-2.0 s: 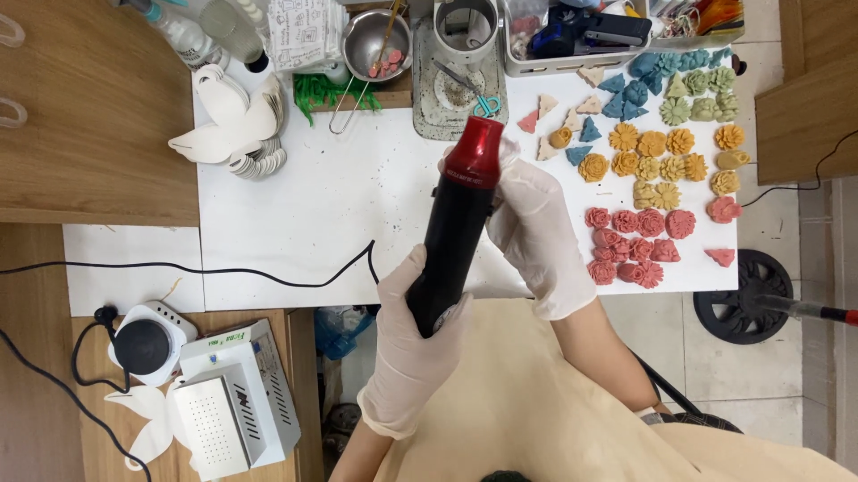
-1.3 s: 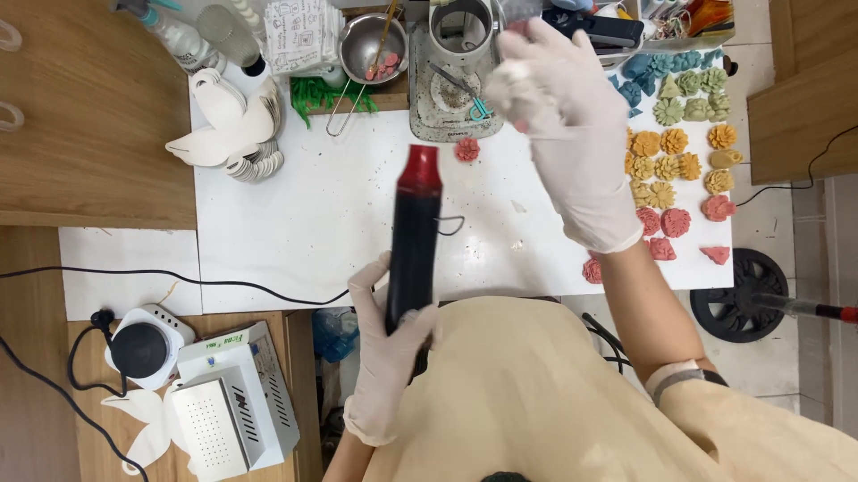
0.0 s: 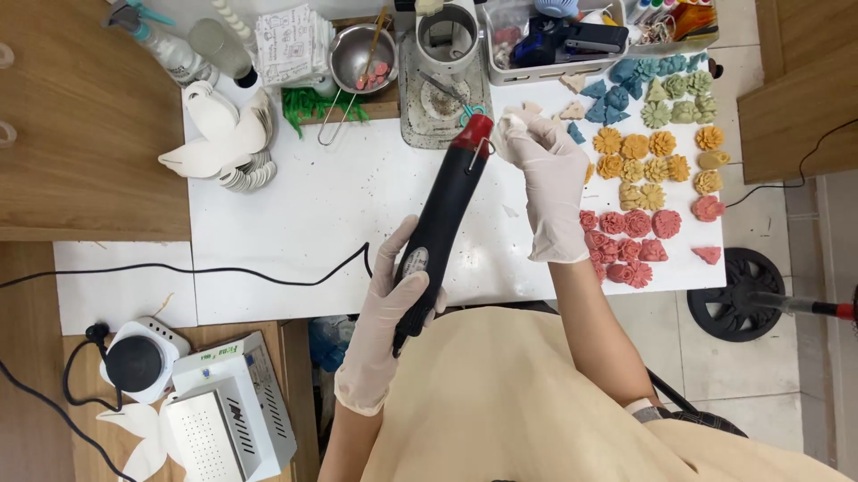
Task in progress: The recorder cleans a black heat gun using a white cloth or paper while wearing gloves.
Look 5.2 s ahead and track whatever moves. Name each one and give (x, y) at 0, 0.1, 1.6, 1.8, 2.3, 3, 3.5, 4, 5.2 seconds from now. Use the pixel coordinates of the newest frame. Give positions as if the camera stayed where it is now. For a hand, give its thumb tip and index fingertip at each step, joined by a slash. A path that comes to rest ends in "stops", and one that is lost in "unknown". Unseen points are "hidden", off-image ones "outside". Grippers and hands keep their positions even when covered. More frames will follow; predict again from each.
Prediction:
black heat gun with red nozzle: (441, 225) (452, 232) (465, 233) (463, 222) (465, 212) (476, 214) (484, 212) (482, 210) (446, 215)
crumpled white wipe: (508, 131) (508, 121) (516, 135) (529, 133) (540, 123) (548, 111) (542, 116) (538, 113) (424, 257)
left hand: (425, 279)/(407, 220) (421, 279)/(426, 230) (449, 311)/(435, 252) (441, 290)/(408, 244) (424, 283)/(388, 249) (449, 283)/(421, 264) (453, 285)/(442, 291) (425, 267)/(439, 290) (396, 246)/(419, 224)
right hand: (513, 129)/(513, 115) (513, 130)/(509, 112) (519, 149)/(513, 132) (529, 141)/(525, 125) (547, 127)/(539, 116) (559, 118)/(553, 104) (556, 122)/(547, 108) (552, 115)/(542, 106) (443, 272)/(429, 237)

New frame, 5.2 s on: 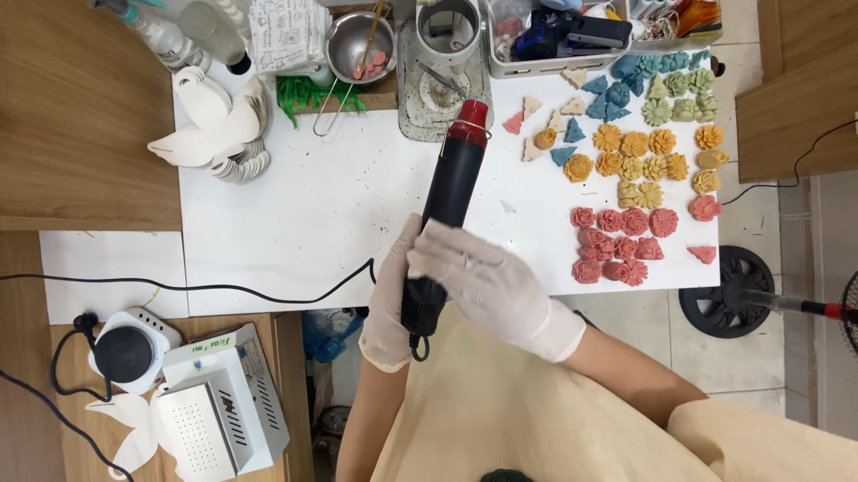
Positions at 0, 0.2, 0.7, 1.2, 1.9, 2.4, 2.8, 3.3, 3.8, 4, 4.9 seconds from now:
black heat gun with red nozzle: (448, 212) (435, 230) (428, 241) (421, 235) (424, 235) (386, 232) (377, 204) (381, 205) (362, 202) (371, 198) (330, 197)
crumpled white wipe: (426, 254) (449, 207) (440, 205) (415, 242) (425, 195) (403, 246) (385, 288) (410, 307) (430, 355) (438, 285) (379, 279)
left hand: (397, 242)/(421, 220) (407, 234)/(437, 233) (401, 237)/(430, 234) (398, 230)/(430, 230) (402, 241)/(436, 227) (356, 227)/(410, 206) (341, 216)/(390, 198) (351, 206)/(384, 189) (325, 191)/(372, 179) (334, 193)/(383, 183) (323, 220)/(337, 194)
right hand: (445, 270)/(432, 234) (466, 232)/(450, 196) (439, 216)/(426, 208) (430, 258)/(415, 249) (439, 215)/(416, 191) (427, 261)/(414, 256) (388, 302)/(371, 293) (432, 329)/(400, 326) (451, 377)/(430, 367) (465, 295)/(435, 284) (393, 299)/(373, 267)

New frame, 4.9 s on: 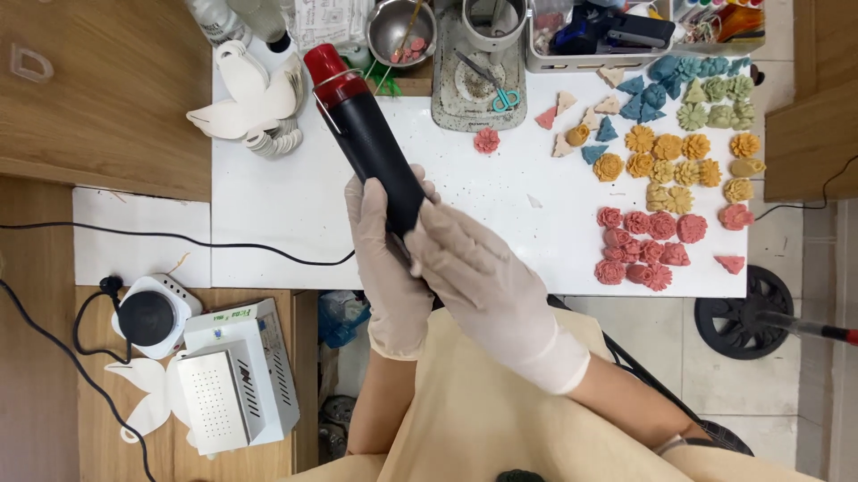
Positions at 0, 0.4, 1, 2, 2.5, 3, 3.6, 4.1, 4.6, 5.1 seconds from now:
black heat gun with red nozzle: (378, 161) (366, 155) (365, 166) (440, 224) (456, 234) (472, 244) (474, 229) (509, 202) (518, 190) (520, 187)
crumpled white wipe: (418, 248) (434, 252) (406, 224) (524, 90) (499, 103) (532, 102) (513, 114) (568, 114) (592, 101) (601, 97)
left hand: (371, 181)/(383, 160) (370, 183)/(394, 165) (349, 187)/(380, 175) (407, 205)/(456, 199) (436, 213)/(469, 202) (456, 230)/(482, 210) (469, 229)/(470, 212) (489, 302)/(468, 232) (468, 266)/(452, 241) (473, 263)/(453, 234)
right hand: (429, 270)/(415, 234) (435, 273)/(433, 235) (414, 244)/(408, 212) (521, 84)/(516, 69) (502, 122)/(487, 88) (534, 99)/(538, 76) (526, 126)/(507, 119) (578, 123)/(573, 110) (591, 125)/(595, 98) (602, 123)/(608, 95)

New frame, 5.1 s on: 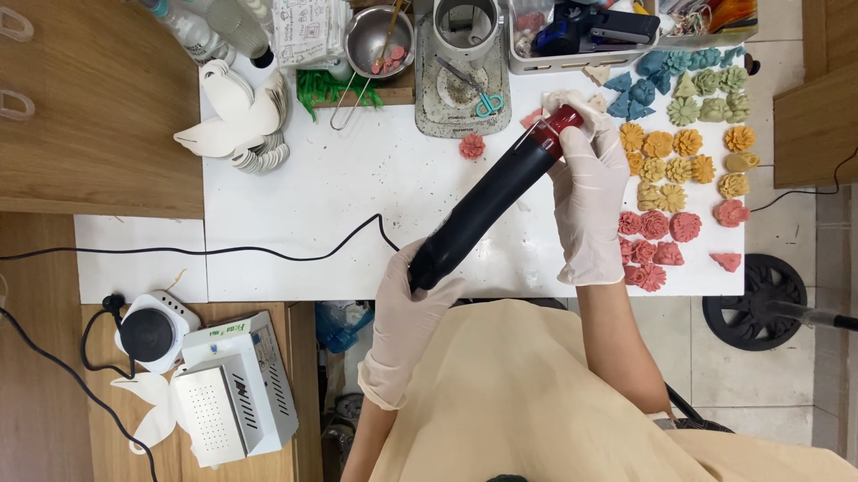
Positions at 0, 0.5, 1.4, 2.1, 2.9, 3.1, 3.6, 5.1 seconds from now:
black heat gun with red nozzle: (493, 195) (483, 196) (474, 202) (479, 203) (461, 204) (449, 209) (445, 207) (368, 183)
crumpled white wipe: (566, 103) (557, 103) (552, 102) (552, 108) (452, 193) (416, 284) (424, 259) (425, 252)
left hand: (450, 275)/(431, 245) (439, 269)/(416, 232) (441, 271)/(422, 247) (415, 254)/(427, 266) (397, 240)/(444, 265) (399, 241)/(421, 249) (397, 247)/(423, 279) (349, 232)/(387, 231)
right hand: (568, 129)/(573, 100) (530, 141)/(550, 97) (570, 127)/(550, 96) (566, 129)/(546, 106) (476, 222)/(444, 191) (462, 292)/(423, 270) (459, 277)/(418, 248) (458, 278)/(431, 262)

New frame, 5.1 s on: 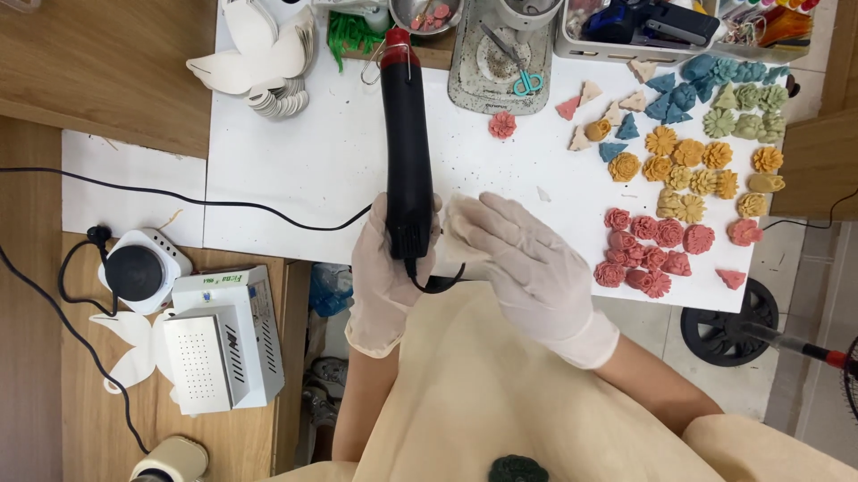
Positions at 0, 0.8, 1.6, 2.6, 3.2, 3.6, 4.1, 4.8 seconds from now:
black heat gun with red nozzle: (408, 147) (339, 97) (341, 103) (335, 103) (363, 96) (382, 96) (493, 182) (542, 176)
crumpled white wipe: (461, 230) (402, 214) (460, 241) (415, 254) (487, 208) (474, 197) (568, 41) (602, 104)
left hand: (380, 196)/(420, 201) (347, 192)/(361, 148) (323, 166)/(400, 149) (312, 155)/(372, 102) (344, 145)/(406, 110) (361, 163)/(417, 129) (478, 274)/(464, 193) (486, 216)/(503, 178)
right hand: (491, 263)/(468, 242) (415, 272)/(411, 208) (465, 262)/(454, 228) (440, 277)/(419, 244) (501, 221)/(495, 192) (478, 214)/(471, 188) (606, 53)/(595, 45) (616, 124)/(578, 108)

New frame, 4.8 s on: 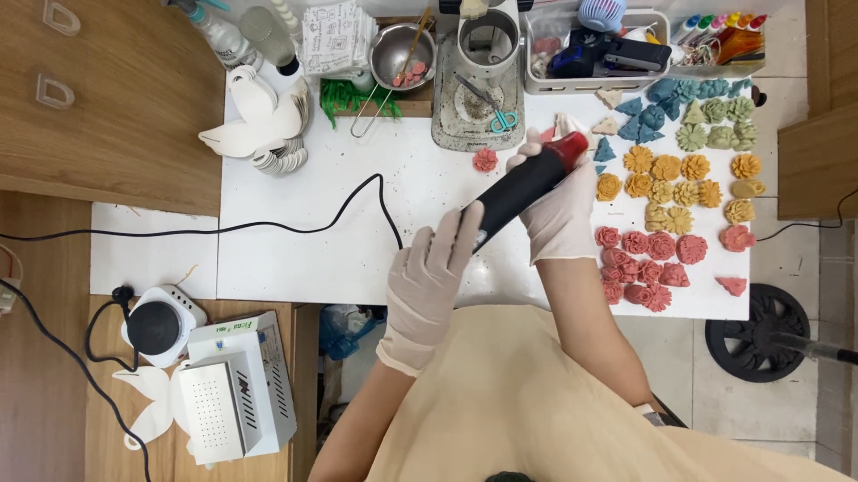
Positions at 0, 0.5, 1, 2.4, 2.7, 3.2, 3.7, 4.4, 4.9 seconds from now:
black heat gun with red nozzle: (509, 195) (563, 187) (517, 209) (505, 224) (516, 219) (518, 224) (509, 212) (483, 202) (469, 198)
crumpled white wipe: (560, 127) (620, 44) (558, 62) (559, 111) (563, 109) (544, 108) (543, 105) (532, 103) (539, 99)
left hand: (457, 236)/(465, 199) (310, 317)/(322, 316) (465, 312)/(513, 263) (451, 322)/(497, 262) (486, 335)/(506, 249) (502, 363)/(515, 240) (465, 272)/(508, 259) (429, 265)/(500, 222) (430, 204)/(498, 208)
right hand: (576, 143)/(539, 133) (641, 67)/(623, 51) (574, 87)/(539, 77) (584, 124)/(565, 106) (589, 124)/(572, 108) (576, 123)/(561, 103) (576, 115)/(557, 101) (538, 99)/(522, 109) (541, 93)/(520, 92)

